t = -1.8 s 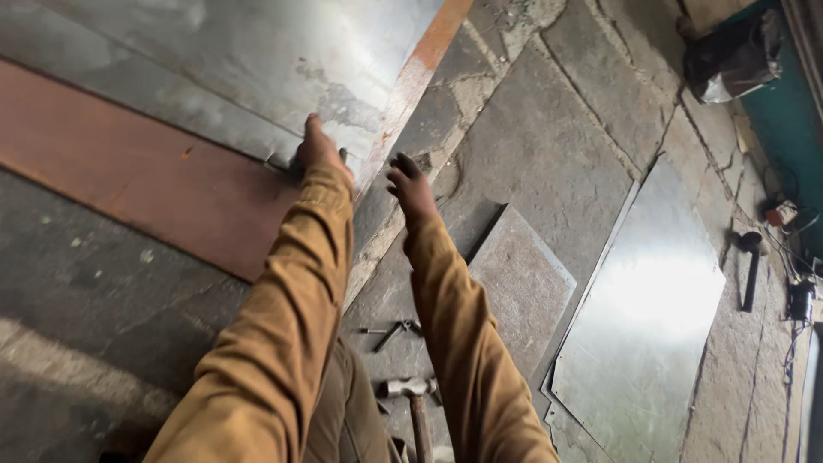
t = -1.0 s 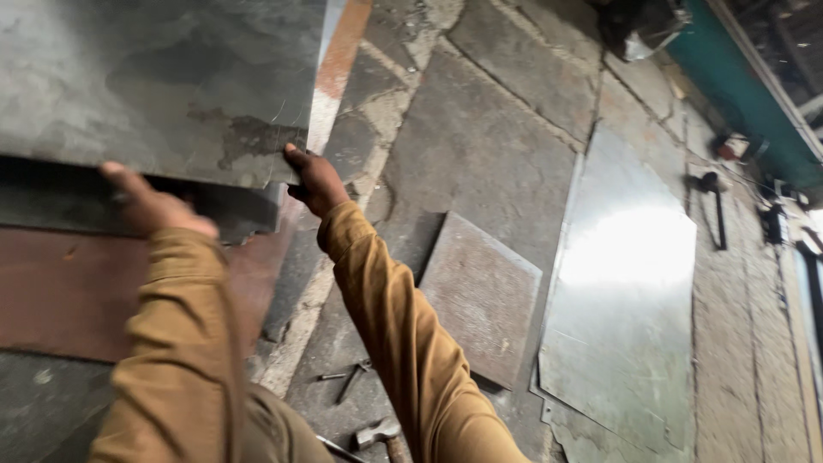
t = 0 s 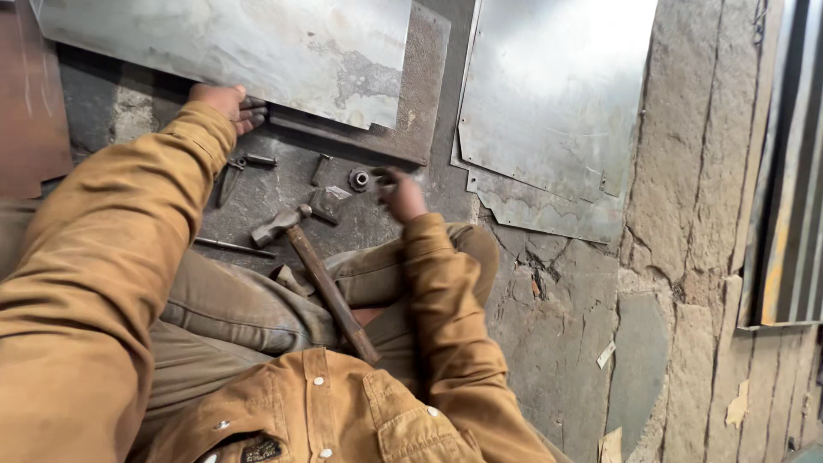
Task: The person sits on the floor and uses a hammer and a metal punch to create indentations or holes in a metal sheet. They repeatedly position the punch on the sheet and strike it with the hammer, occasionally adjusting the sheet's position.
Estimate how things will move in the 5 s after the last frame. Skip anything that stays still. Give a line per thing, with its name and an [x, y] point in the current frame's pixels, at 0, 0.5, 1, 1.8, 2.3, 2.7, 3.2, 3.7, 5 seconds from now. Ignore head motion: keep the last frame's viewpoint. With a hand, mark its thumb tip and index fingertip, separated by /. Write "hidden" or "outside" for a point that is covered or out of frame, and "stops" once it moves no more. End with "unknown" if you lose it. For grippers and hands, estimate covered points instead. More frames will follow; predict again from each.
large metal sheet with notched corners: [251, 45] [302, 45] [322, 43] [283, 70] [280, 64] [278, 58] [248, 16] [265, 16] [251, 22]
long thin metal punch: [234, 247] [234, 247] [234, 247] [234, 247] [234, 247] [234, 247] [257, 256] [293, 40] [231, 36]
small round metal die: [361, 179] [372, 179] [324, 112] [312, 115] stops
left hand: [245, 91]/[253, 98] [213, 37]/[215, 42] [222, 21]/[221, 23] [198, 62]/[202, 73] [204, 67]/[206, 78] [227, 75]/[225, 88] [240, 226]/[238, 217] [261, 51]/[263, 44] [209, 33]/[216, 41]
right hand: [381, 184]/[381, 168] [360, 182]/[371, 157] [316, 126]/[329, 104] [357, 117]/[360, 121] [360, 120]/[361, 123] [361, 120]/[363, 125] [367, 162]/[373, 147] [363, 122]/[361, 123] [361, 237]/[365, 218]

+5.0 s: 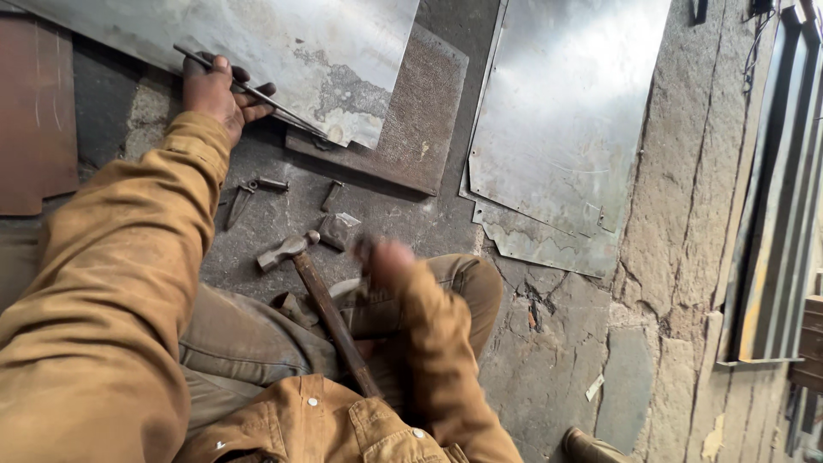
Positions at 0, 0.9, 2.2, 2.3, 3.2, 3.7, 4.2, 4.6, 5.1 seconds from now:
large metal sheet with notched corners: [264, 45] [253, 30] [253, 30] [248, 6] [323, 35] [318, 48] stops
ball-peen hammer with wooden handle: [329, 315] [647, 224] [327, 308] [326, 304] [326, 304] [332, 309] [335, 293] [793, 300] [736, 204]
long thin metal punch: [251, 91] [359, 118] [166, 28] [168, 116] [264, 142] [287, 71] [307, 73] [355, 104] [355, 94]
left hand: [220, 57]/[226, 63] [371, 130]/[374, 119] [191, 19]/[194, 32] [141, 36]/[127, 69] [287, 107]/[275, 123] [295, 45]/[283, 40] [330, 58]/[315, 49] [362, 119]/[362, 112] [360, 114]/[359, 103]
right hand: [362, 264]/[367, 244] [561, 265]/[604, 209] [339, 302]/[335, 281] [365, 251]/[355, 237] [404, 136]/[395, 136] [330, 301]/[333, 258] [332, 308]/[331, 277] [606, 262]/[591, 240] [499, 198]/[495, 178]

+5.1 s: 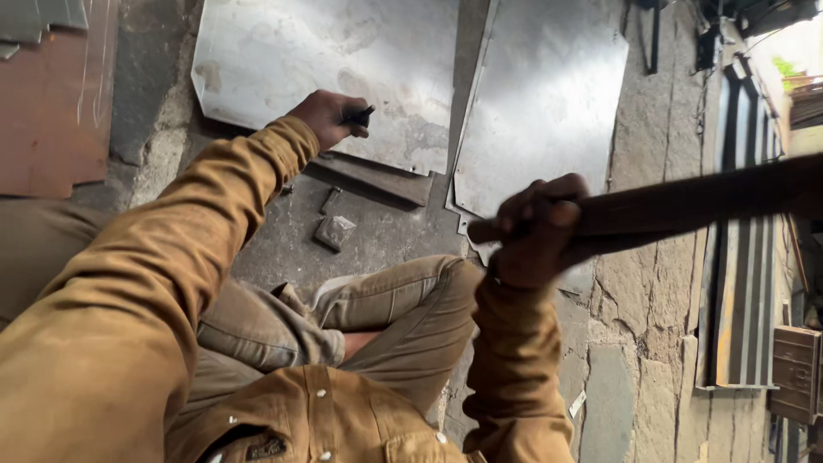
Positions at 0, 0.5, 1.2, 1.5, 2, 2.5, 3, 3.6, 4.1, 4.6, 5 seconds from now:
large metal sheet with notched corners: [328, 71] [328, 71] [363, 74] [393, 82] [392, 84] [382, 78] [382, 78] [382, 78] [382, 78] [382, 78] [397, 21]
ball-peen hammer with wooden handle: [682, 206] [341, 298] [335, 316] [335, 316] [335, 316] [334, 305] [340, 305] [418, 172] [379, 214] [325, 325] [330, 305]
long thin metal punch: [359, 116] [336, 143] [292, 109] [275, 95] [282, 100] [302, 86] [324, 103] [341, 103] [353, 107] [326, 103] [263, 17]
left hand: [361, 134]/[361, 124] [344, 125]/[340, 131] [224, 82]/[195, 87] [290, 113]/[279, 118] [294, 117]/[283, 124] [309, 63]/[298, 55] [334, 89]/[332, 89] [358, 121]/[366, 104] [348, 115]/[354, 112] [332, 86]/[332, 94] [275, 29]/[239, 31]
right hand: [486, 203]/[482, 185] [341, 309]/[342, 278] [415, 153]/[402, 160] [433, 150]/[433, 151] [433, 150]/[430, 152] [332, 323]/[338, 284] [335, 312]/[349, 275] [420, 210]/[440, 160] [378, 258]/[391, 215] [335, 308]/[333, 295] [383, 135]/[378, 143]

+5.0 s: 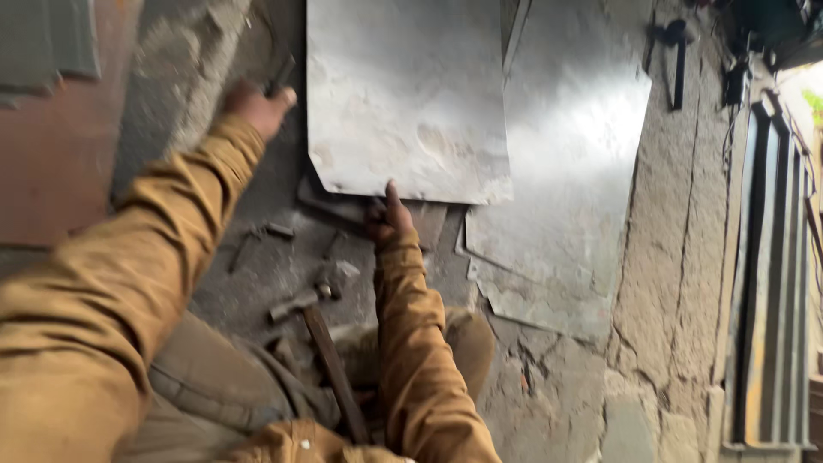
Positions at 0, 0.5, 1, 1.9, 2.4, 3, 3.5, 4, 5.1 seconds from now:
large metal sheet with notched corners: [405, 90] [393, 124] [332, 124] [287, 105] [283, 107] [267, 124] stops
ball-peen hammer with wooden handle: [331, 364] [331, 364] [331, 364] [331, 364] [331, 364] [330, 359] [362, 338] [397, 313] [703, 344]
long thin metal punch: [278, 80] [303, 107] [273, 117] [204, 145] [205, 153] [292, 131] [302, 138] [305, 142] [366, 148]
left hand: [290, 91]/[255, 92] [323, 123]/[309, 130] [290, 130]/[284, 138] [213, 119]/[191, 125] [215, 122]/[201, 128] [296, 109]/[288, 106] [313, 124]/[308, 130] [316, 128]/[311, 127] [371, 170]/[369, 160]
right hand: [394, 182]/[388, 189] [411, 299]/[407, 304] [421, 259]/[409, 251] [372, 185]/[370, 188] [373, 183]/[372, 183] [330, 387]/[340, 342] [356, 360]/[370, 327] [384, 335]/[395, 308] [476, 253]/[484, 222]

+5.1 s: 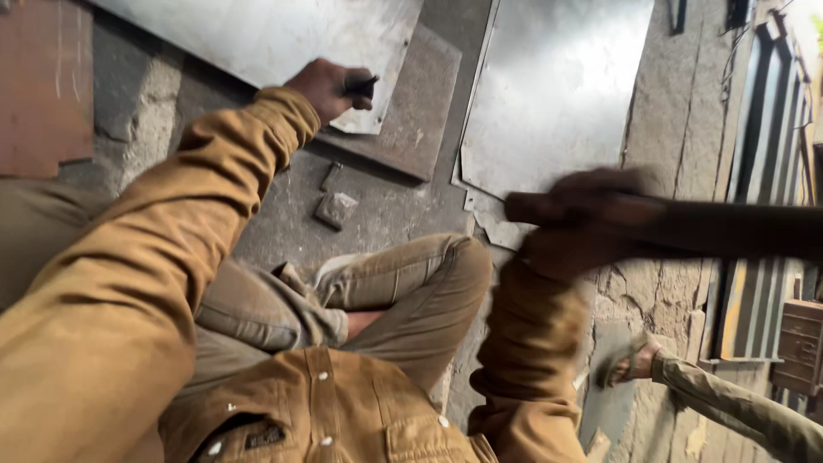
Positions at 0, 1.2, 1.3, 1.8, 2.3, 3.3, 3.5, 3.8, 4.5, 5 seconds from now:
large metal sheet with notched corners: [283, 41] [272, 49] [287, 55] [288, 65] [288, 67] [288, 67] [288, 67] [288, 67] [288, 67] [287, 42]
ball-peen hammer with wooden handle: [707, 229] [340, 305] [340, 305] [340, 305] [340, 305] [532, 212] [475, 129] [408, 152] [333, 304] [333, 304]
long thin metal punch: [360, 86] [159, 128] [209, 134] [247, 129] [289, 73] [352, 96] [344, 104] [348, 99] [269, 120] [213, 135]
left hand: [366, 109]/[363, 99] [150, 50]/[141, 61] [203, 67]/[194, 77] [257, 93]/[251, 107] [294, 49]/[282, 48] [354, 108]/[367, 93] [346, 110]/[356, 111] [352, 112]/[360, 106] [95, 1]/[65, 5] [204, 69]/[208, 88]
right hand: [481, 179]/[490, 143] [395, 141]/[395, 144] [436, 150]/[434, 155] [442, 162]/[441, 163] [358, 297]/[362, 268] [454, 201]/[482, 139] [452, 206]/[480, 153] [413, 224]/[431, 167] [381, 173]/[371, 170] [460, 154]/[457, 157]

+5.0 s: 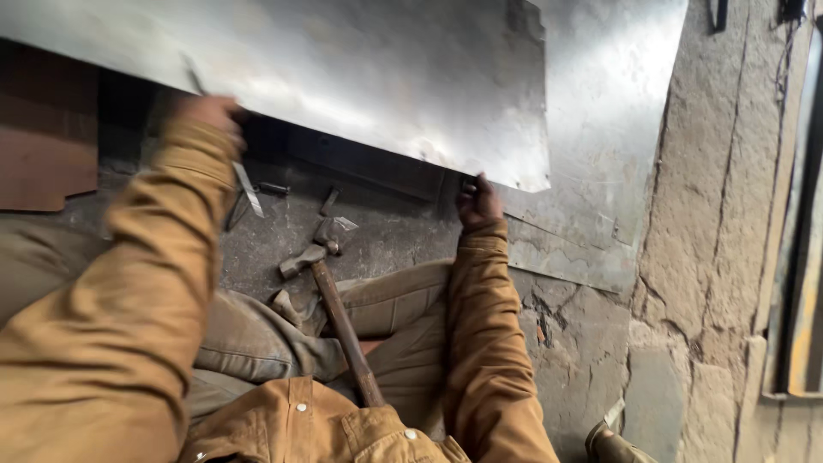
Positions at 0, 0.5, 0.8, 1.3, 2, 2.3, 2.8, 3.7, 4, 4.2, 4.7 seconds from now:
large metal sheet with notched corners: [302, 71] [311, 89] [312, 92] [290, 95] [290, 95] [290, 95] [290, 95] [315, 89] [310, 72] [340, 97] [342, 94]
ball-peen hammer with wooden handle: [342, 325] [342, 325] [342, 325] [342, 325] [365, 298] [822, 361] [698, 262] [340, 321] [342, 322] [343, 323] [344, 314]
long thin metal punch: [235, 161] [259, 159] [260, 160] [269, 72] [320, 111] [352, 116] [358, 123] [100, 91] [214, 152] [275, 166] [278, 174]
left hand: [227, 100]/[231, 117] [270, 124]/[270, 138] [267, 125]/[258, 132] [279, 83]/[279, 84] [336, 100]/[323, 89] [361, 138]/[356, 128] [362, 146]/[354, 132] [116, 66]/[137, 92] [176, 74]/[178, 86] [277, 129]/[275, 145] [281, 132]/[287, 146]
right hand: [480, 171]/[477, 174] [477, 177]/[474, 181] [475, 179]/[470, 182] [430, 224]/[431, 220] [362, 313]/[369, 293] [548, 264]/[573, 214] [495, 228]/[496, 207] [338, 322]/[333, 295] [344, 317]/[338, 293] [344, 315]/[339, 291] [344, 308]/[339, 283]

